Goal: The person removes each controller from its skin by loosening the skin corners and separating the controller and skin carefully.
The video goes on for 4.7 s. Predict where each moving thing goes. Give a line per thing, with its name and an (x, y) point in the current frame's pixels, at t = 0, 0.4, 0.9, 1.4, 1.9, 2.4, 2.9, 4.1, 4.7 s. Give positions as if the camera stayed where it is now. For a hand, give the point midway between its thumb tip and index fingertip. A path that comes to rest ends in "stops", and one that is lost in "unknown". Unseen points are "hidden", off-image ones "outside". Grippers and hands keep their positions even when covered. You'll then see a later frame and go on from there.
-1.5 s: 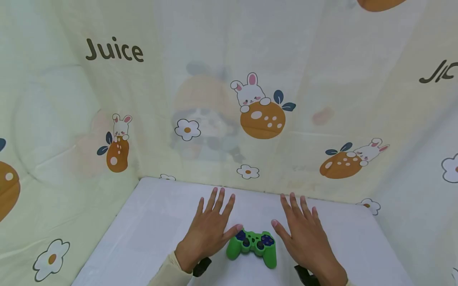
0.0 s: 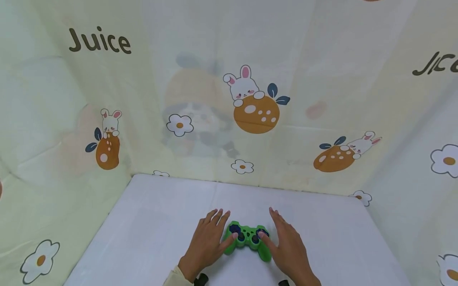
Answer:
right hand: (271, 217) (268, 220) (266, 224) (265, 227) stops

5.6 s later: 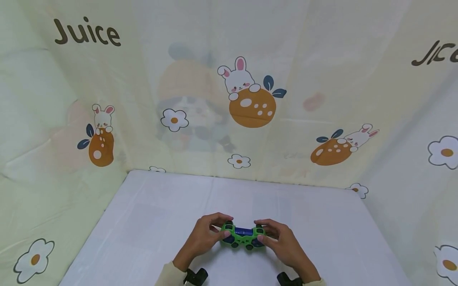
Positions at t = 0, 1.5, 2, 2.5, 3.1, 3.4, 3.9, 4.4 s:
left hand: (239, 222) (239, 232) (241, 233) (242, 232) (240, 234) (240, 234) (241, 232) (242, 228)
right hand: (262, 226) (255, 233) (251, 235) (254, 234) (258, 237) (258, 236) (261, 235) (263, 234)

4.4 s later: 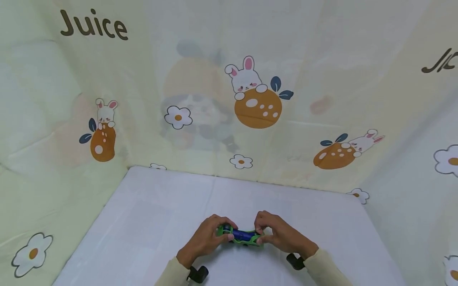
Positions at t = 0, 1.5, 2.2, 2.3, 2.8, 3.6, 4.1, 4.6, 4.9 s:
right hand: (264, 236) (270, 243) (259, 240) (256, 242) (255, 241) (255, 242) (255, 242) (251, 243) (251, 242)

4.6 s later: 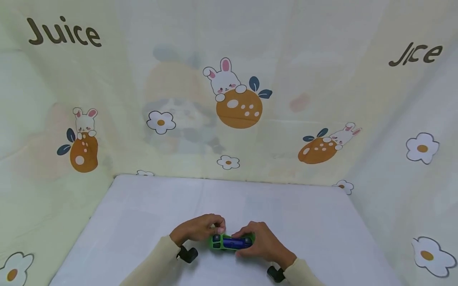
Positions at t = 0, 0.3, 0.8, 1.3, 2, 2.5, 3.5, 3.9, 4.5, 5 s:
green silicone controller skin: (231, 243) (231, 243) (229, 243) (229, 242) (230, 241) (228, 236) (233, 229) (233, 229) (232, 235) (231, 233)
blue game controller: (232, 242) (232, 242) (231, 242) (232, 238) (232, 236) (232, 231) (233, 223) (233, 223) (232, 232) (231, 230)
left hand: (231, 229) (230, 230) (231, 229) (223, 229) (223, 237) (222, 229) (225, 220) (225, 218) (224, 220) (223, 223)
right hand: (241, 242) (241, 241) (240, 240) (240, 237) (240, 235) (241, 229) (257, 225) (258, 222) (257, 224) (256, 226)

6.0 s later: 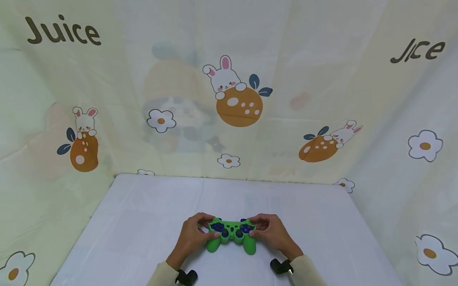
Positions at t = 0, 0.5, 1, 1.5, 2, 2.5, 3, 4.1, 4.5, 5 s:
left hand: (225, 222) (224, 224) (223, 225) (224, 227) (223, 230) (223, 232) (222, 234) (222, 238) (222, 238) (234, 223)
right hand: (255, 224) (257, 227) (258, 228) (258, 230) (259, 232) (256, 231) (257, 233) (257, 239) (257, 238) (251, 223)

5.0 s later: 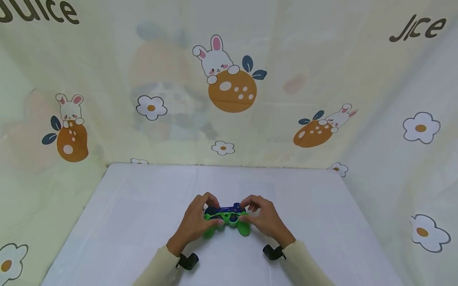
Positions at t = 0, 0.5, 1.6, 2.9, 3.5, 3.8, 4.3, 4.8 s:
left hand: (229, 211) (240, 210) (240, 210) (237, 210) (237, 208) (229, 206) (223, 212) (226, 212)
right hand: (246, 210) (241, 211) (241, 206) (242, 220) (242, 215) (233, 212) (226, 216) (228, 212)

